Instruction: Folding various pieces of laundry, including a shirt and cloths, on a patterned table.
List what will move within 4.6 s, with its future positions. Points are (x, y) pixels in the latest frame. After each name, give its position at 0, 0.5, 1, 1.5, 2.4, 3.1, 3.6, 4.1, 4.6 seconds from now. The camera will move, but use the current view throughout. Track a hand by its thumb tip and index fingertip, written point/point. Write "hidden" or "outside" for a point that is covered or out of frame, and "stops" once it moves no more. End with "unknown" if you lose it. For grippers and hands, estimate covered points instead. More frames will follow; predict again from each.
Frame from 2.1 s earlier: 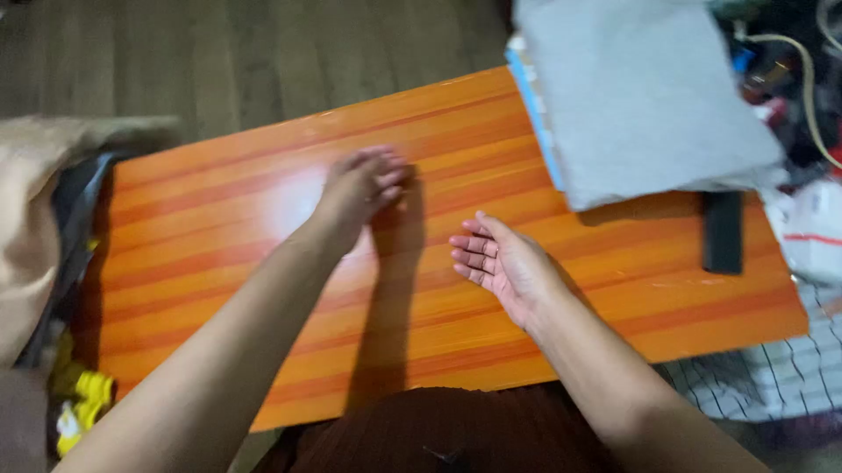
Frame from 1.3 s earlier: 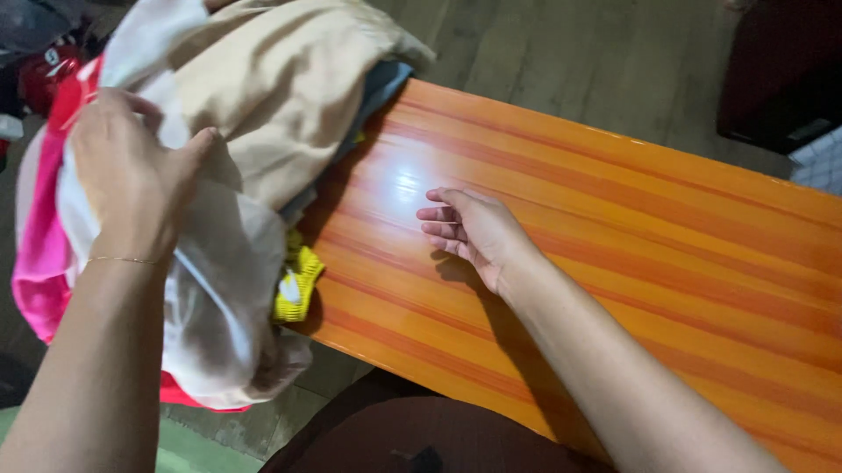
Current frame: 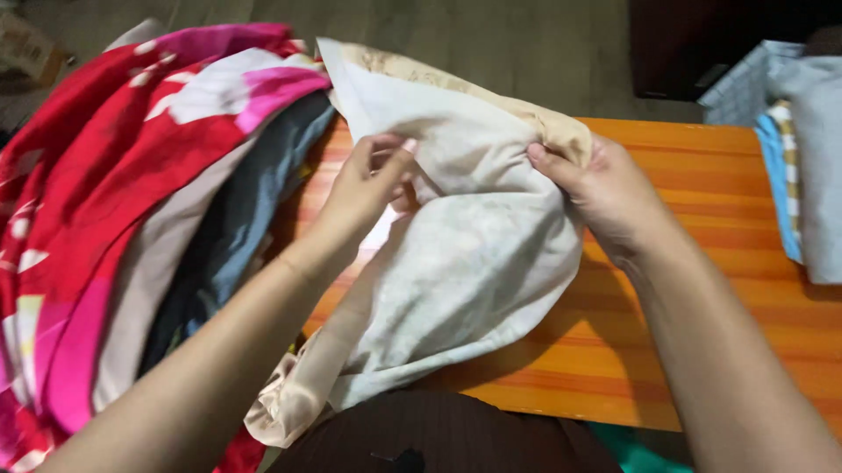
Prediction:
beige floral cloth: (454, 243) (562, 267) (547, 291) (534, 241) (536, 248) (546, 201) (528, 235) (527, 204) (429, 172)
left hand: (412, 148)/(405, 143) (516, 122)/(516, 122) (571, 170)/(585, 171) (303, 47)/(292, 12) (420, 202)/(443, 193) (623, 275)/(628, 177) (546, 151)/(559, 150) (454, 128)/(466, 103) (283, 64)/(290, 44)
right hand: (528, 151)/(514, 140) (699, 197)/(699, 186) (579, 186)/(592, 180) (830, 193)/outside (753, 212)/(725, 212) (639, 182)/(613, 186) (568, 198)/(574, 150) (659, 135)/(650, 116) (616, 243)/(602, 215)

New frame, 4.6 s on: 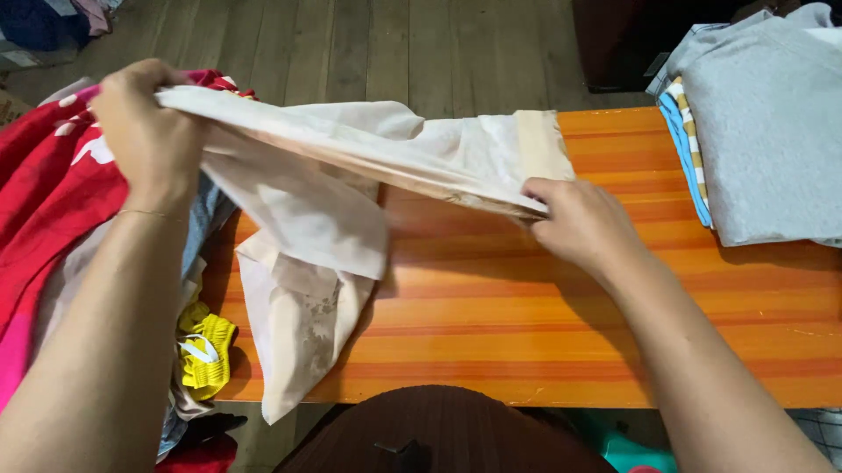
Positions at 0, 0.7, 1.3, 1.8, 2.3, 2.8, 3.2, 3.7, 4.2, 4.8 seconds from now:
beige floral cloth: (335, 184) (332, 186) (385, 227) (391, 211) (383, 208) (388, 209) (382, 208) (403, 216) (365, 204) (380, 197)
left hand: (192, 103)/(196, 85) (64, 127)/(72, 107) (410, 209)/(443, 133) (402, 179)/(414, 163) (368, 175)/(384, 155) (363, 137)/(373, 120) (352, 105)/(358, 113) (410, 143)/(390, 109) (273, 81)/(273, 85) (331, 117)/(328, 117)
right hand: (535, 227)/(521, 203) (666, 212)/(649, 180) (486, 171)/(459, 144) (536, 169)/(516, 147) (538, 138)/(533, 138) (503, 158)/(496, 146) (415, 207)/(418, 214) (420, 182)/(425, 186) (443, 201)/(452, 213) (458, 202)/(465, 218)

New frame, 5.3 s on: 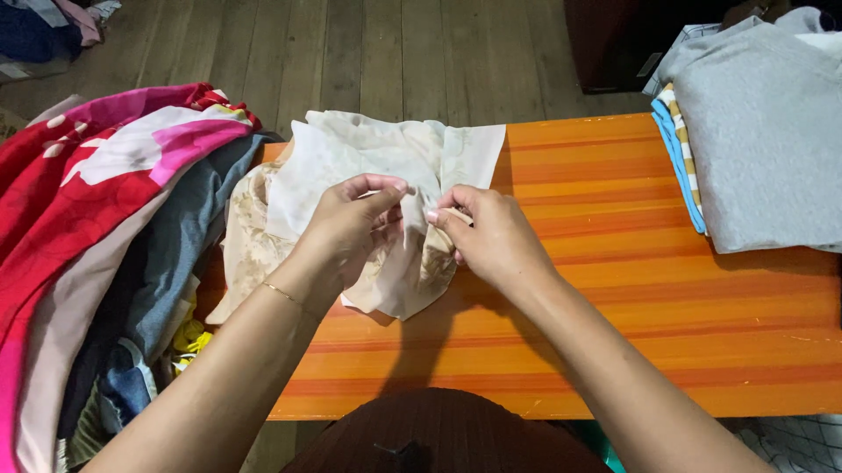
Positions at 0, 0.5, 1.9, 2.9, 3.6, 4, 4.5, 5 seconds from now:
beige floral cloth: (368, 197) (380, 205) (376, 214) (385, 233) (392, 216) (395, 217) (390, 222) (389, 225)
left hand: (398, 186)/(401, 186) (359, 168)/(371, 198) (312, 87)/(323, 49) (444, 164)/(441, 160) (354, 104)/(340, 83) (352, 108)/(339, 79) (359, 121)/(353, 95) (429, 156)/(409, 118)
right hand: (430, 213)/(437, 222) (424, 214)/(432, 217) (502, 98)/(484, 91) (468, 164)/(477, 170) (472, 103)/(456, 109) (444, 108)/(440, 63) (428, 151)/(416, 134) (451, 118)/(444, 119)

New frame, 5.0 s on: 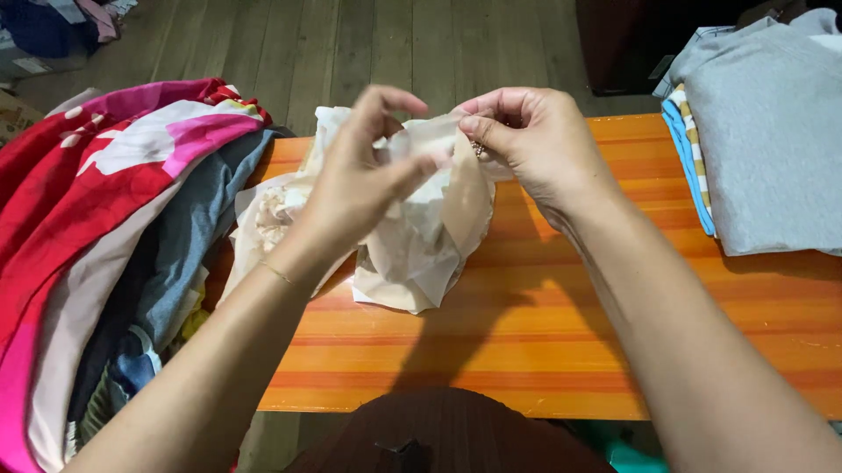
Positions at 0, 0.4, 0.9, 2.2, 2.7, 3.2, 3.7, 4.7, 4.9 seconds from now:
beige floral cloth: (401, 223) (396, 209) (465, 178) (407, 140) (437, 209) (436, 172) (446, 51) (422, 193) (432, 202)
left hand: (443, 154)/(424, 117) (377, 183)/(381, 164) (321, 163)/(301, 166) (175, 102)/(197, 103) (323, 234)/(311, 214) (296, 182)/(273, 178) (249, 3)/outside (316, 232)/(335, 225) (329, 259)/(332, 240)
right hand: (465, 118)/(457, 119) (503, 97)/(498, 100) (820, 119)/(815, 118) (684, 97)/(691, 91) (534, 226)/(550, 217) (560, 219)/(583, 211) outside (545, 216)/(527, 199) (554, 255)/(548, 239)

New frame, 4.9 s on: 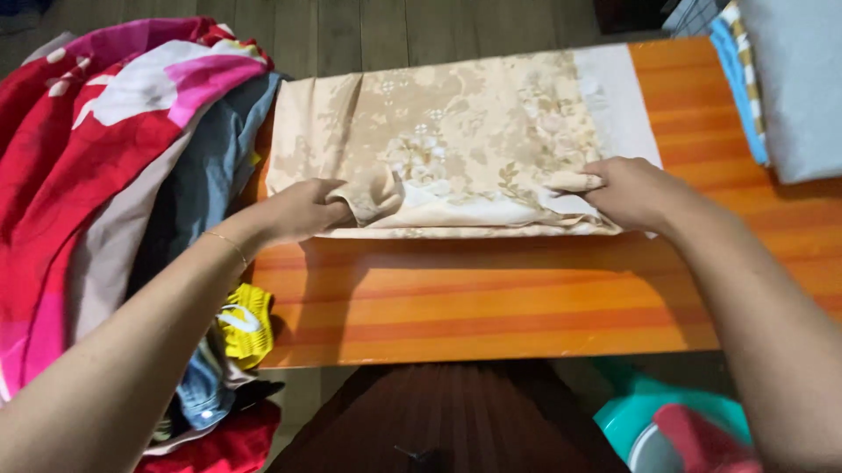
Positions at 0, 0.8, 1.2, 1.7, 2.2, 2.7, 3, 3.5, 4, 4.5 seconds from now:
beige floral cloth: (454, 147) (461, 201) (455, 200) (458, 201) (468, 194) (466, 199) (464, 193) (450, 196) (469, 199) (460, 171)
left hand: (347, 213)/(346, 193) (365, 212)/(339, 141) (373, 224)/(330, 133) (371, 227)/(332, 134) (368, 227)/(329, 136) (372, 227)/(342, 139) (366, 227)/(335, 141) (370, 224)/(345, 138) (423, 344)/(434, 283) (392, 269)/(392, 253)
right hand: (588, 198)/(578, 182) (590, 185)/(596, 176) (544, 120)/(564, 111) (583, 74)/(535, 107) (621, 98)/(629, 80) (572, 67)/(567, 51) (603, 54)/(610, 2) (555, 167)/(537, 159) (524, 255)/(526, 231) (566, 214)/(535, 193)

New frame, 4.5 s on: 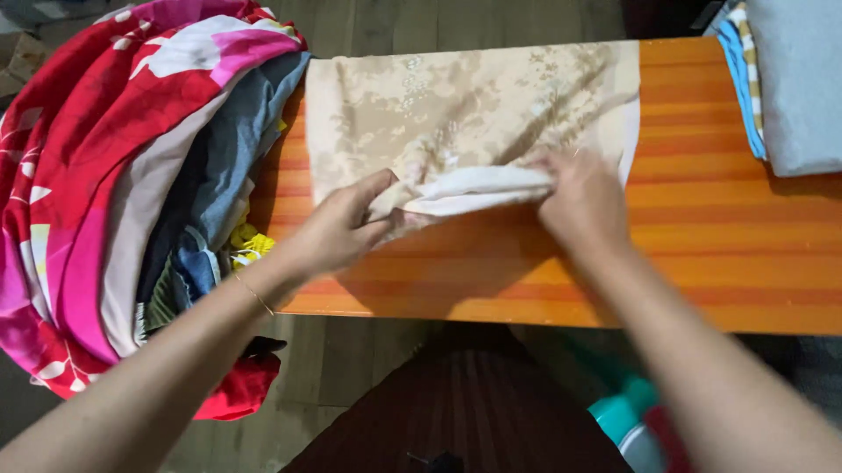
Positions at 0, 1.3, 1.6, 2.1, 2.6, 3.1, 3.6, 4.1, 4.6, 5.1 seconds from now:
beige floral cloth: (467, 138) (475, 146) (463, 164) (470, 166) (480, 139) (489, 157) (482, 104) outside (478, 129) (492, 175)
left hand: (398, 217)/(400, 206) (223, 75)/(267, 83) (298, 182)/(307, 196) (320, 221)/(309, 212) (298, 155)/(311, 156) (306, 201)/(320, 191) (326, 17)/(321, 29) outside (301, 166)/(306, 178) (326, 279)/(314, 289)
right hand: (562, 182)/(534, 162) (667, 80)/(622, 142) (668, 106)/(595, 157) (609, 205)/(597, 210) (673, 133)/(656, 141) (645, 229)/(694, 232) (645, 22)/(633, 28) outside (639, 142)/(640, 151) (651, 257)/(663, 261)

